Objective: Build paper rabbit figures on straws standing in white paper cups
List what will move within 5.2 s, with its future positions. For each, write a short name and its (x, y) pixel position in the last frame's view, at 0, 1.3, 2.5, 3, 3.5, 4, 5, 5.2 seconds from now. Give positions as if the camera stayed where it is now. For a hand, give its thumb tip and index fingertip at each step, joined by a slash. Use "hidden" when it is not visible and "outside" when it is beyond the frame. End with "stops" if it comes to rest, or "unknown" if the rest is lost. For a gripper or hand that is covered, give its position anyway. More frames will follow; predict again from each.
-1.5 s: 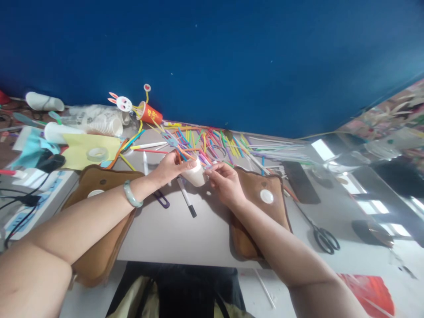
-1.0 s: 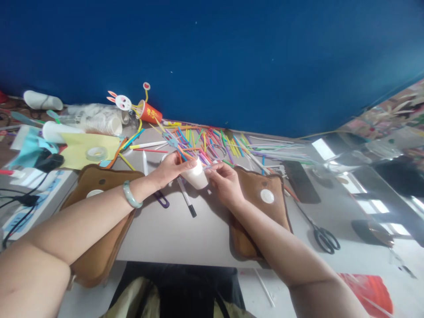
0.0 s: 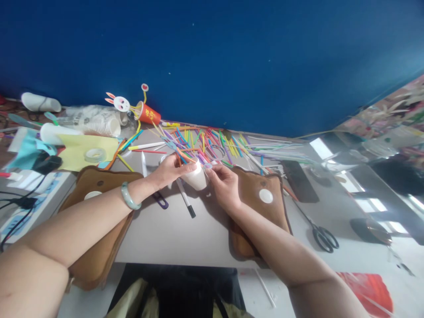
white paper cup with blue paper rabbit on straws: (191, 170) (189, 168) (190, 160) (197, 157) (188, 150) (192, 156) (188, 163) (188, 163)
white marker with pink tip: (214, 167) (212, 168) (213, 167) (213, 167) (204, 159) (204, 165) (208, 168) (208, 169)
left hand: (198, 164)/(193, 164) (198, 164)/(190, 161) (197, 175)/(185, 151) (197, 176)/(194, 158) (193, 165)/(187, 152) (194, 172)/(186, 152) (197, 178)/(190, 158) (196, 175)/(189, 159)
right hand: (205, 167)/(209, 174) (202, 168)/(207, 174) (204, 164)/(207, 174) (210, 163)/(211, 169) (201, 169)/(205, 170) (197, 175)/(205, 174) stops

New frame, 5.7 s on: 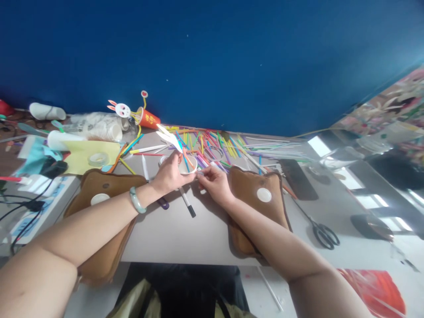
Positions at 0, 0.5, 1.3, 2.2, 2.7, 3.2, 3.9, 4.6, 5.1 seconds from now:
white marker with pink tip: (208, 169) (207, 170) (208, 167) (206, 165) (202, 163) (201, 163) (203, 165) (200, 163) (199, 169)
left hand: (193, 173)/(185, 156) (191, 172)/(187, 158) (193, 171)/(190, 158) (195, 167)/(187, 160) (195, 165)/(186, 160) (194, 165)/(186, 160) (195, 164)/(187, 159) (190, 165)/(181, 153) (192, 166)/(180, 154)
right hand: (195, 172)/(200, 176) (195, 176)/(200, 177) (201, 165)/(204, 171) (200, 168)/(203, 168) (204, 165)/(207, 168) (203, 165)/(207, 167) (201, 165)/(204, 168) (198, 169)/(203, 162) (196, 173)/(203, 174)

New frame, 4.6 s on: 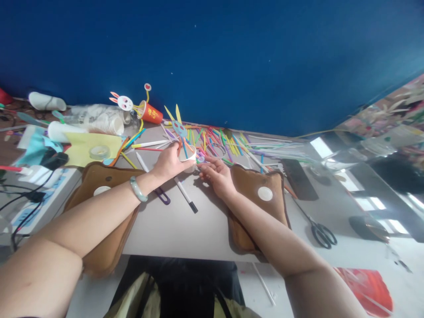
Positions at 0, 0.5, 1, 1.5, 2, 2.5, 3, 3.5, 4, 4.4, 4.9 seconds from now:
left hand: (192, 161)/(184, 149) (194, 163)/(183, 150) (195, 166)/(187, 150) (196, 169)/(189, 152) (193, 167)/(188, 152) (192, 168)/(187, 151) (195, 183)/(194, 179) (193, 194)/(185, 195) (196, 199)/(189, 196) (197, 199)/(190, 194) (197, 201)/(189, 197)
right hand: (201, 165)/(205, 159) (198, 170)/(205, 171) (187, 187)/(181, 183) (187, 184)/(185, 181) (190, 183)/(190, 185) (197, 188)/(194, 187) (203, 196)/(197, 193) (209, 205)/(203, 204) (213, 205)/(205, 205) (214, 207)/(201, 201) (212, 207)/(201, 204)

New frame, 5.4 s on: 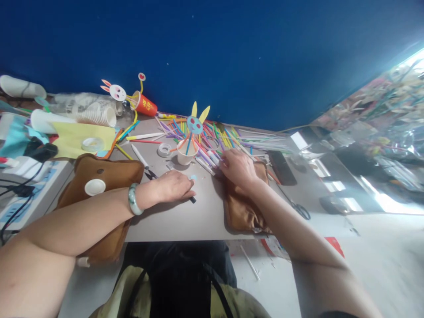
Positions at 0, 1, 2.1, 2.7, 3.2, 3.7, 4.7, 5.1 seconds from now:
right hand: (221, 162)/(220, 160) (208, 169)/(207, 165) (202, 173)/(202, 170) (200, 175)/(199, 171) (205, 170)/(204, 167) (200, 174)/(199, 171) stops

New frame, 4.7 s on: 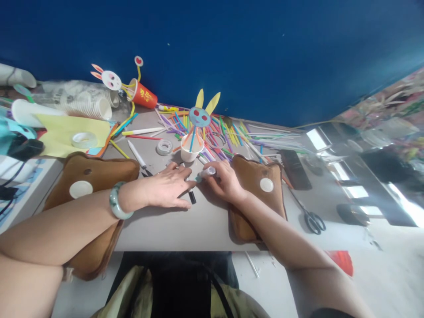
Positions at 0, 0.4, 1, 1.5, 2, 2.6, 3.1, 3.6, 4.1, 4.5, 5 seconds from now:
white marker with pink tip: (208, 172) (206, 173) (202, 175) (205, 172) (210, 172) (204, 172) (209, 171) (207, 173) (206, 172) (205, 172) (219, 162)
right hand: (206, 174)/(204, 171) (205, 175)/(202, 172) (202, 177)/(199, 173) (204, 175)/(202, 171) (207, 174)/(205, 170) (204, 175)/(202, 172) (205, 174)/(203, 170) (206, 176)/(204, 173) (205, 176)/(204, 173) (203, 176)/(202, 172) (216, 164)/(216, 159)

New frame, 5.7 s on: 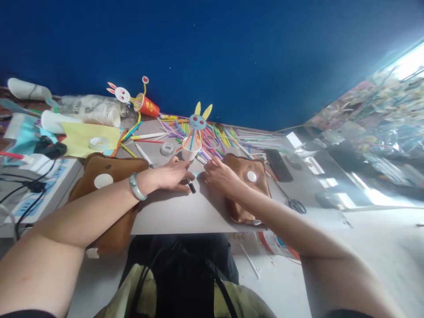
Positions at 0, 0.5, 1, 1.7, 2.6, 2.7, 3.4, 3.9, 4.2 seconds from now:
small light-blue paper cutout: (200, 176) (199, 174) (199, 172) hidden (198, 163) (195, 164) (194, 165) (195, 154) (194, 154)
left hand: (190, 190)/(191, 181) (188, 191)/(191, 182) (188, 191)/(191, 181) (188, 189)/(190, 182) (193, 170)/(190, 171) (194, 163)/(189, 167) (192, 164)/(188, 165) (192, 154)/(190, 155) (192, 154)/(190, 155)
right hand: (208, 173)/(207, 182) (206, 172)/(205, 172) (201, 171)/(199, 173) (204, 203)/(202, 207) (205, 162)/(201, 164) (203, 167)/(197, 170) (199, 171)/(194, 172) (197, 155)/(199, 159) (195, 152)/(198, 158)

